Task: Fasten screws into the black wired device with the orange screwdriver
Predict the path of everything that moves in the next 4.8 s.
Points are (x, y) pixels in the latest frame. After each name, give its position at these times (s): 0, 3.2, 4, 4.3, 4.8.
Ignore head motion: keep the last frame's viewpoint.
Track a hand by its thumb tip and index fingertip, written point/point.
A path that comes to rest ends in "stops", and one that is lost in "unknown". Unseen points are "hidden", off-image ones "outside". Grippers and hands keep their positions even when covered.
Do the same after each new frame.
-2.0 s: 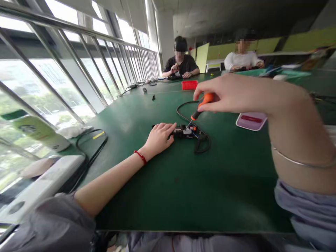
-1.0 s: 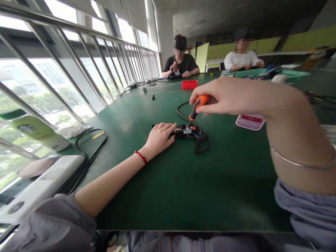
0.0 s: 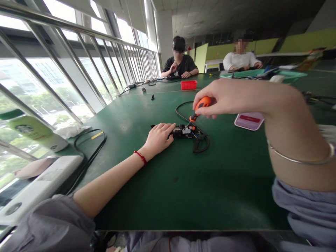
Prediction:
orange and black screwdriver: (198, 110) (207, 110) (207, 114) (206, 114) (209, 113)
black wired device: (176, 131) (144, 129) (110, 129) (107, 121) (173, 131)
left hand: (172, 135)/(176, 125) (145, 132)/(140, 134) (115, 133)/(110, 125) (108, 122)/(105, 115) (172, 136)/(170, 128)
right hand: (196, 115)/(202, 117) (211, 109)/(205, 112) (210, 113)/(205, 116) (209, 115)/(203, 116) (208, 116)/(205, 117)

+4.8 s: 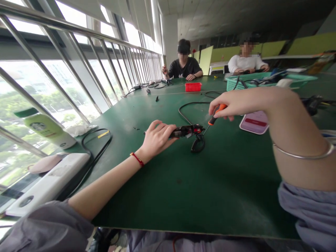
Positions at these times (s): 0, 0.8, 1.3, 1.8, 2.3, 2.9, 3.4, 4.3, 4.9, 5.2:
orange and black screwdriver: (215, 116) (213, 117) (213, 119) (211, 120) (211, 112) (208, 116) (197, 127) stops
small black screw: (138, 129) (138, 129) (137, 130) (137, 129) (150, 127) (163, 130) (175, 132) (176, 134) hidden hidden
left hand: (177, 137)/(175, 130) (132, 123)/(137, 117) (134, 130)/(138, 130) (136, 129)/(137, 130) (147, 129)/(150, 130) (167, 139)/(168, 139) (172, 134)/(174, 134) (175, 134)/(177, 135) (173, 136)/(176, 134) (174, 138)/(179, 135)
right hand: (214, 119)/(210, 120) (211, 118)/(209, 119) (211, 119)/(210, 119) (207, 122)/(209, 122) (205, 113)/(213, 114) (203, 121)/(209, 120) (193, 134)/(195, 135) (190, 134)/(194, 136) stops

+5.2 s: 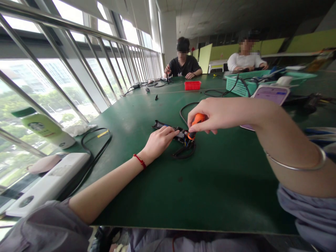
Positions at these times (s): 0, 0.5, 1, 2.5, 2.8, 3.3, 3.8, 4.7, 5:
orange and black screwdriver: (195, 126) (197, 125) (196, 126) (197, 108) (197, 108) (198, 107) (195, 124) (214, 132) (213, 131)
left hand: (174, 136)/(179, 133) (183, 137)/(188, 134) (182, 137)/(187, 132) (181, 135)/(179, 123) (180, 135)/(178, 124) (180, 135)/(178, 124) (180, 136)/(176, 125) stops
right hand: (190, 132)/(194, 133) (191, 131)/(197, 134) (191, 131)/(196, 134) (196, 112)/(196, 110) (197, 112)/(197, 110) (197, 110)/(197, 109) (189, 125)/(193, 122) (216, 132)/(215, 131) (215, 135)/(218, 120)

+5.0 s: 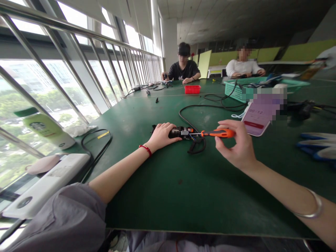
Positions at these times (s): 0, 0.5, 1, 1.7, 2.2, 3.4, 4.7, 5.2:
orange and black screwdriver: (214, 134) (216, 135) (214, 137) (215, 142) (214, 138) (218, 138) stops
left hand: (182, 139)/(177, 130) (183, 140)/(178, 129) (182, 140)/(179, 129) (176, 138)/(180, 129) stops
right hand: (216, 138)/(218, 124) (216, 139)/(221, 127) (215, 143)/(220, 128) (212, 143)/(212, 135) (214, 140)/(216, 130) (214, 135)/(218, 127) (212, 137)/(216, 126) (212, 137)/(214, 132)

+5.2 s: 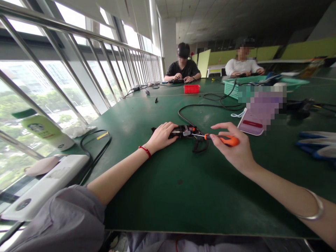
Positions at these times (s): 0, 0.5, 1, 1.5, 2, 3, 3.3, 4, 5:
orange and black screwdriver: (218, 139) (215, 131) (217, 140) (216, 141) (217, 140) (215, 144) (214, 143) (214, 140) (199, 159)
black wired device: (175, 131) (175, 131) (175, 131) (175, 131) (175, 131) (175, 131) (175, 131) (175, 132) (126, 127)
left hand: (177, 136)/(178, 129) (177, 136)/(178, 128) (177, 136)/(178, 129) (177, 136)/(178, 129) (177, 136)/(178, 129) (177, 136)/(178, 129) (177, 136)/(178, 128) (176, 137)/(177, 129) (133, 129)/(126, 129)
right hand: (211, 137)/(213, 131) (213, 137)/(218, 124) (213, 138)/(221, 121) (209, 140)/(217, 124) (210, 139)/(216, 127) (209, 144)/(210, 145) (208, 144)/(208, 143) (210, 142)/(211, 134) (198, 168)/(190, 162)

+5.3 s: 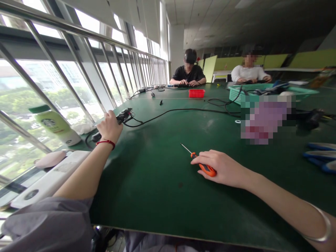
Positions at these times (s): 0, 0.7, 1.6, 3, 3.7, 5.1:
orange and black screwdriver: (201, 162) (201, 162) (214, 138) (213, 140) (213, 140) (209, 138)
black wired device: (117, 122) (119, 120) (184, 139) stops
left hand: (121, 122)/(114, 117) (121, 120)/(119, 115) (136, 127)/(139, 122) (141, 128)/(148, 124) (141, 128)/(142, 130) (143, 127)/(144, 128)
right hand: (201, 172)/(193, 166) (200, 171)/(193, 165) (210, 148)/(206, 138) (209, 149)/(206, 139) (210, 150)/(205, 140) (204, 150)/(205, 141)

